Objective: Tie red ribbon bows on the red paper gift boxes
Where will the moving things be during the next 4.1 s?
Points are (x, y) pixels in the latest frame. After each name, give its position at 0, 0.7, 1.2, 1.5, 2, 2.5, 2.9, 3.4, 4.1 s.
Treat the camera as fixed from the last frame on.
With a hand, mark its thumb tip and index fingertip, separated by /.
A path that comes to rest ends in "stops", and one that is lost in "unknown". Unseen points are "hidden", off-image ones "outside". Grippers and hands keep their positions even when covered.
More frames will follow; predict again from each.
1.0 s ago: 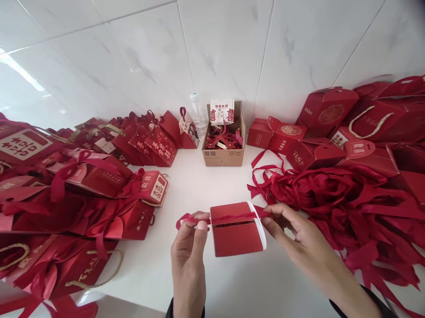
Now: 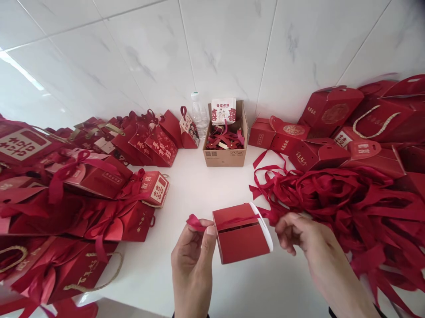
left hand: (214, 221)/(214, 229) (215, 222)/(213, 233) (216, 223)/(214, 238) (217, 224)/(215, 240) (213, 224)/(212, 239) (216, 223)/(213, 237) (213, 224)/(211, 238) (215, 224)/(213, 237) (217, 228)/(215, 238)
right hand: (284, 209)/(280, 235) (271, 212)/(266, 217) (273, 210)/(273, 215) (276, 204)/(283, 237) (272, 207)/(278, 229) (276, 204)/(274, 215) (272, 214)/(267, 208) (274, 205)/(270, 207) (270, 222)/(270, 215)

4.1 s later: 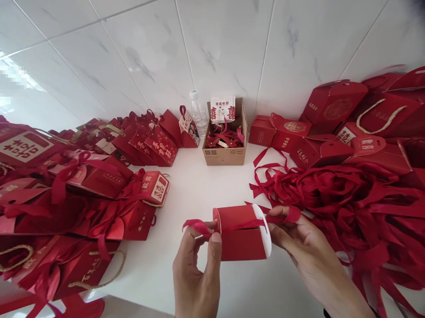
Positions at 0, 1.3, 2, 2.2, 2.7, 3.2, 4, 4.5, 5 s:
red paper gift box with rounded flaps: (242, 232) (245, 250) (243, 259) (243, 260) (240, 264) (249, 285) (245, 277) (241, 259) (245, 256)
red satin ribbon: (242, 225) (251, 241) (265, 244) (266, 255) (269, 243) (256, 228) (229, 253) (241, 243) (244, 246)
left hand: (215, 227)/(213, 237) (211, 232)/(215, 239) (217, 234)/(210, 242) (222, 240)/(216, 242) (221, 237)/(219, 242) (255, 236)/(265, 245) (233, 235)/(247, 232) (228, 250)/(231, 253) (212, 249)/(212, 237)
right hand: (269, 221)/(270, 214) (279, 236)/(280, 235) (282, 241)/(283, 239) (284, 245)/(279, 244) (276, 239)/(275, 231) (232, 244)/(221, 233) (241, 232)/(232, 239) (267, 230)/(272, 242) (293, 230)/(290, 220)

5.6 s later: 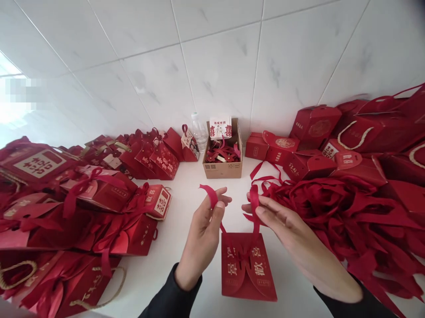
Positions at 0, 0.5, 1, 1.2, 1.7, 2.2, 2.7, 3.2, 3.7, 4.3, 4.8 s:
red satin ribbon: (244, 254) (245, 257) (247, 257) (250, 260) (245, 252) (249, 247) (246, 255) (246, 257) (248, 258) stops
left hand: (223, 201)/(226, 191) (221, 216)/(227, 216) (255, 275)/(249, 242) (251, 275)/(250, 248) (228, 207)/(234, 213) (227, 189)/(232, 195) (244, 277)/(243, 238) (242, 275)/(241, 255) (244, 269)/(243, 257) (233, 260)/(243, 264) (209, 256)/(212, 286)
right hand: (256, 206)/(248, 198) (251, 217)/(247, 208) (264, 223)/(266, 238) (262, 228)/(265, 245) (257, 216)/(251, 210) (257, 194)/(248, 184) (256, 254)/(251, 258) (258, 254)/(254, 264) (261, 253)/(257, 257) (268, 258)/(260, 258) (269, 231)/(271, 245)

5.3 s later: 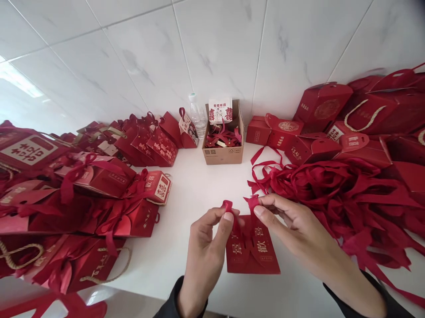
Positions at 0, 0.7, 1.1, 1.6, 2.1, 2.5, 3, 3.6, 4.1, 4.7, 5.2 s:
red satin ribbon: (244, 231) (245, 220) (246, 223) (245, 219) (245, 221) (246, 226) (246, 224) (245, 229) (246, 223) (244, 230) (244, 233)
left hand: (232, 212)/(240, 223) (241, 216)/(244, 228) (242, 225)/(245, 232) (241, 226)/(245, 222) (237, 226)/(243, 216) (232, 221)/(236, 225) (246, 219)/(248, 228) (258, 235)/(264, 247) (248, 217)/(254, 243) (246, 218)/(254, 226) (249, 236)/(255, 223)
right hand: (253, 204)/(252, 211) (258, 220)/(248, 208) (252, 219)/(247, 223) (251, 220)/(248, 213) (253, 220)/(249, 225) (266, 218)/(258, 221) (263, 226)/(248, 221) (259, 224)/(250, 233) (258, 221)/(257, 229) (255, 236)/(255, 246) (257, 231)/(237, 214)

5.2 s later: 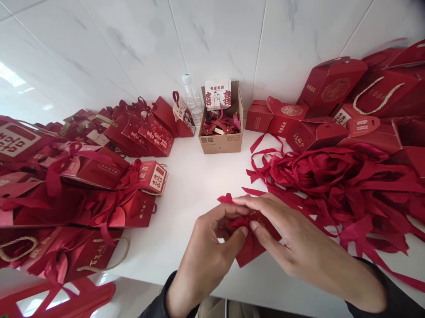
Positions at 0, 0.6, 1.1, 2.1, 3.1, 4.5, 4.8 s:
red paper gift box with rounded flaps: (249, 236) (250, 235) (248, 231) (247, 227) (244, 230) stops
red satin ribbon: (241, 223) (242, 214) (243, 222) (244, 221) (241, 224) stops
left hand: (247, 226)/(253, 213) (233, 220)/(247, 216) (233, 225)/(244, 219) (237, 229)/(239, 228) (224, 224)/(227, 235) (214, 223)/(215, 211) (223, 224)/(221, 211)
right hand: (256, 220)/(235, 203) (253, 220)/(248, 227) (247, 218)/(245, 228) (254, 208)/(246, 210) (256, 208)/(253, 207) (249, 214)/(242, 209) (257, 206)/(255, 212)

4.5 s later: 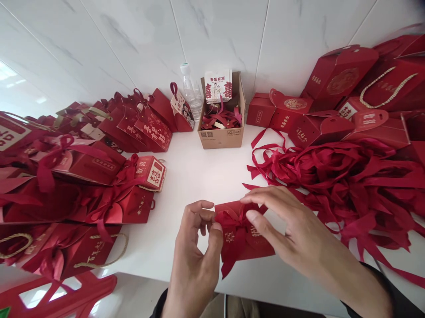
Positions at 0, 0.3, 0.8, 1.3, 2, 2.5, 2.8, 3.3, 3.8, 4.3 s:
red satin ribbon: (239, 224) (240, 224) (239, 222) (238, 223) (238, 224) (234, 227) (235, 227) (230, 227) (231, 221) (235, 224)
left hand: (214, 221)/(214, 208) (223, 221)/(221, 208) (222, 227)/(222, 209) (218, 229)/(219, 211) (226, 223)/(229, 218) (222, 226)/(223, 219) (224, 227)/(224, 217) (214, 230)/(212, 222) (223, 229)/(227, 220) (227, 234)/(220, 264)
right hand: (249, 211)/(243, 206) (257, 203)/(256, 209) (267, 198)/(268, 206) (267, 202)/(265, 194) (254, 209)/(246, 197) (245, 227)/(236, 222) (246, 228)/(238, 224) (236, 227)/(231, 231) (242, 218)/(235, 226) (245, 214)/(233, 209)

